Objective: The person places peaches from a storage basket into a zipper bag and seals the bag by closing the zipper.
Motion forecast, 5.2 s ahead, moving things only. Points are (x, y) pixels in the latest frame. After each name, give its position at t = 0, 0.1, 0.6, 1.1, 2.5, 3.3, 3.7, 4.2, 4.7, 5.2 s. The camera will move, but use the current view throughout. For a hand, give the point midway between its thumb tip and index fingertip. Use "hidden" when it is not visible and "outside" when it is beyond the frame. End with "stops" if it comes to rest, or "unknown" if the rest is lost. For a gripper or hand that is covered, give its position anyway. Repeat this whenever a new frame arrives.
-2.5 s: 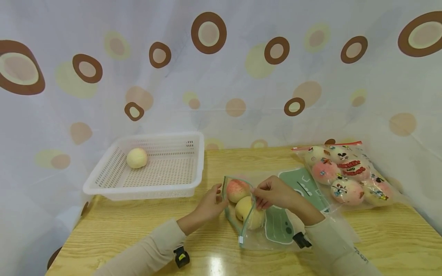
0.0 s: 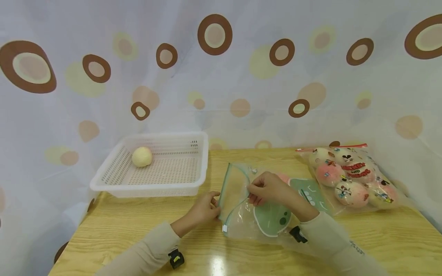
pink and cream peach: (142, 156) (142, 156) (142, 156) (142, 156) (142, 156) (147, 163) (148, 165) (149, 166) (156, 152) (186, 158)
left hand: (226, 199) (225, 200) (221, 191) (172, 156) (155, 163) (155, 161) (153, 161) (156, 162) (166, 150) (196, 160)

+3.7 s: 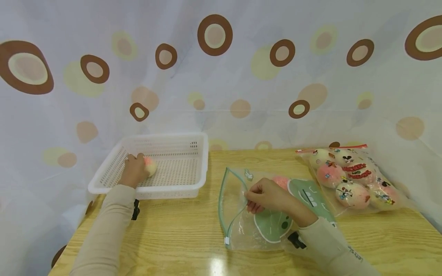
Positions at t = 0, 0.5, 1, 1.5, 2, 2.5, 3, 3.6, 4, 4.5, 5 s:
pink and cream peach: (147, 166) (148, 168) (156, 153) (187, 160) (225, 206) (226, 209) (230, 207) (243, 208) (252, 209) (260, 214) (260, 214)
left hand: (152, 162) (156, 163) (166, 152) (196, 161) (227, 197) (229, 204) (236, 206) (249, 204) (251, 205) (245, 208) (243, 208)

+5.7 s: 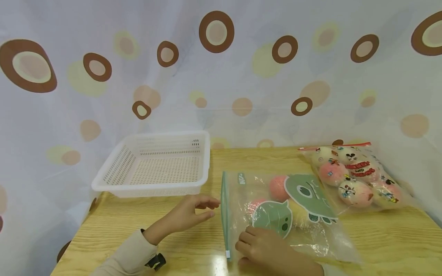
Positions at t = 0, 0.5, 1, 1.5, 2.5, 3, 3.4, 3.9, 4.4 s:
left hand: (223, 205) (225, 218) (235, 231) (238, 228) (232, 195) (232, 179) (230, 176) (234, 176) (236, 182)
right hand: (243, 250) (241, 238) (247, 229) (243, 229) (247, 234) (245, 241) (242, 243) (264, 203) (302, 174)

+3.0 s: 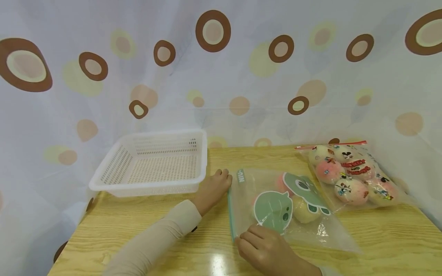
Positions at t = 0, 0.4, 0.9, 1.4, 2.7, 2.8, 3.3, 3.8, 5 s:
clear zipper bag with green dinosaur print: (283, 208) (282, 209) (281, 210) (281, 213) (277, 215) (276, 215) (278, 208) (266, 190) (281, 182)
pink and cream peach: (261, 208) (261, 208) (261, 208) (261, 208) (249, 212) (249, 207) (248, 186) (247, 167) (269, 159)
yellow peach: (305, 209) (305, 209) (305, 209) (305, 209) (294, 211) (294, 211) (294, 209) (273, 199) (277, 195)
left hand: (229, 178) (227, 175) (232, 175) (233, 181) (250, 202) (260, 213) (256, 214) (244, 177) (249, 170)
right hand: (242, 239) (239, 241) (261, 202) (298, 173) (291, 186) (288, 193) (290, 201) (283, 200) (320, 182)

